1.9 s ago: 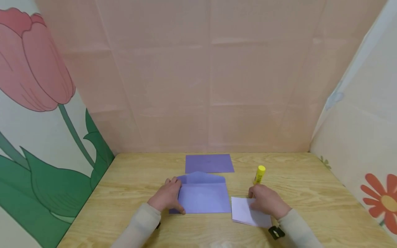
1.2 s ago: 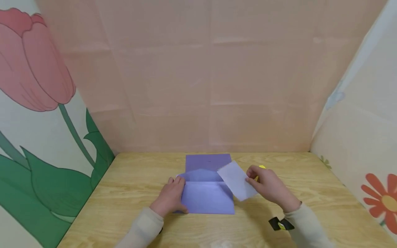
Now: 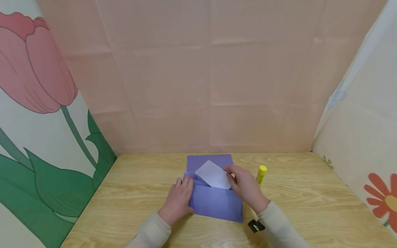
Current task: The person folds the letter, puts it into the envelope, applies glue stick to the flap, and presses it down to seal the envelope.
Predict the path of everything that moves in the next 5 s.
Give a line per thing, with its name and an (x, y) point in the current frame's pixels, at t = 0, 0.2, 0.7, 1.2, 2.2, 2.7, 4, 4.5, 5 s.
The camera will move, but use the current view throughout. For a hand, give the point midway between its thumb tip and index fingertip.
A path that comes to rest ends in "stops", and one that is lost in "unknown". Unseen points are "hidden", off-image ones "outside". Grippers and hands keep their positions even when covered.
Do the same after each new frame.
purple envelope: (215, 201) (216, 201) (214, 201) (209, 181) (204, 176) (204, 176) (208, 179) stops
folded white letter: (215, 176) (212, 180) (211, 181) (219, 168) (218, 172) (217, 174) (221, 182) (221, 188) hidden
left hand: (200, 199) (200, 199) (201, 196) (193, 177) (196, 178) (194, 177) (201, 177) stops
right hand: (232, 174) (230, 178) (228, 187) (234, 178) (233, 176) (232, 177) (229, 178) (229, 180) (229, 182)

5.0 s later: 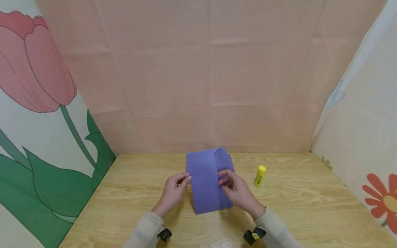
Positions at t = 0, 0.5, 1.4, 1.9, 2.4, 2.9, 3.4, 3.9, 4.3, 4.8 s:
purple envelope: (207, 182) (207, 183) (212, 204) (214, 203) (211, 195) (212, 190) stops
left hand: (199, 177) (199, 179) (203, 198) (207, 209) (208, 210) (209, 206) (210, 205) (209, 201) (195, 193) (182, 190)
right hand: (228, 182) (228, 182) (225, 207) (227, 206) (227, 204) (228, 199) (229, 197) (233, 190) (261, 168) (273, 173)

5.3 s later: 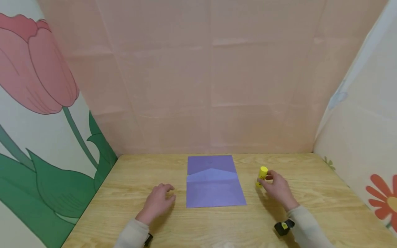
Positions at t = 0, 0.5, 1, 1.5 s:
yellow glue stick: (262, 178) (254, 180) (234, 184) (215, 198)
yellow glue stick cap: (264, 171) (255, 172) (229, 173) (207, 188)
left hand: (182, 194) (188, 194) (205, 188) (215, 185)
right hand: (269, 178) (260, 181) (238, 185) (219, 198)

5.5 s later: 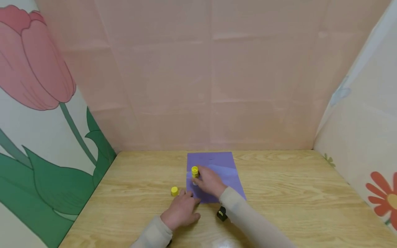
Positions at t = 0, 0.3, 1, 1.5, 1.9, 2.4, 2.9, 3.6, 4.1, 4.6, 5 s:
yellow glue stick: hidden (203, 176) (218, 176) (227, 175) (233, 174) (239, 172) (245, 167) (238, 175) (229, 179) (217, 186) (213, 188)
yellow glue stick cap: (175, 191) (175, 191) (175, 191) (175, 191) (175, 191) (175, 191) (175, 191) (175, 191) (175, 190) (191, 185) (196, 185)
left hand: (208, 209) (207, 209) (207, 210) (208, 209) (206, 208) (206, 209) (207, 207) (187, 191) (184, 191) (197, 185) (203, 184)

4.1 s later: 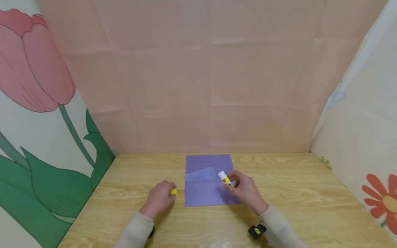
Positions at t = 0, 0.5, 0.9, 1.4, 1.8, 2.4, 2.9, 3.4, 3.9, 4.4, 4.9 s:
yellow glue stick: (227, 181) (215, 187) (211, 190) (212, 192) (214, 193) (216, 196) (215, 197) (220, 194) (242, 181) (255, 180) (260, 178)
yellow glue stick cap: (173, 192) (189, 187) (194, 186) (197, 187) (199, 188) (205, 192) (207, 193) (211, 190) (239, 174) (257, 173) (262, 171)
left hand: (182, 193) (195, 186) (201, 186) (204, 185) (206, 187) (211, 192) (213, 194) (215, 192) (197, 189) (194, 184) (197, 183)
right hand: (233, 183) (220, 190) (215, 193) (215, 195) (217, 196) (218, 199) (219, 202) (224, 195) (248, 182) (263, 178) (269, 178)

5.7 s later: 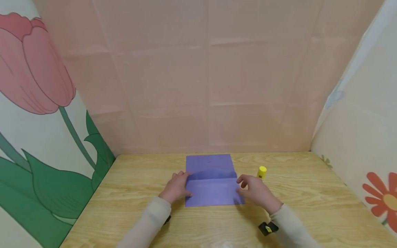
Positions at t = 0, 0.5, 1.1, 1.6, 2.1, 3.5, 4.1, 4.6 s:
left hand: (199, 185) (199, 188) (201, 191) (208, 194) (202, 192) (211, 196) (200, 193) (198, 190)
right hand: (244, 187) (233, 182) (231, 192) (216, 195) (223, 193) (218, 195) (233, 192) (237, 191)

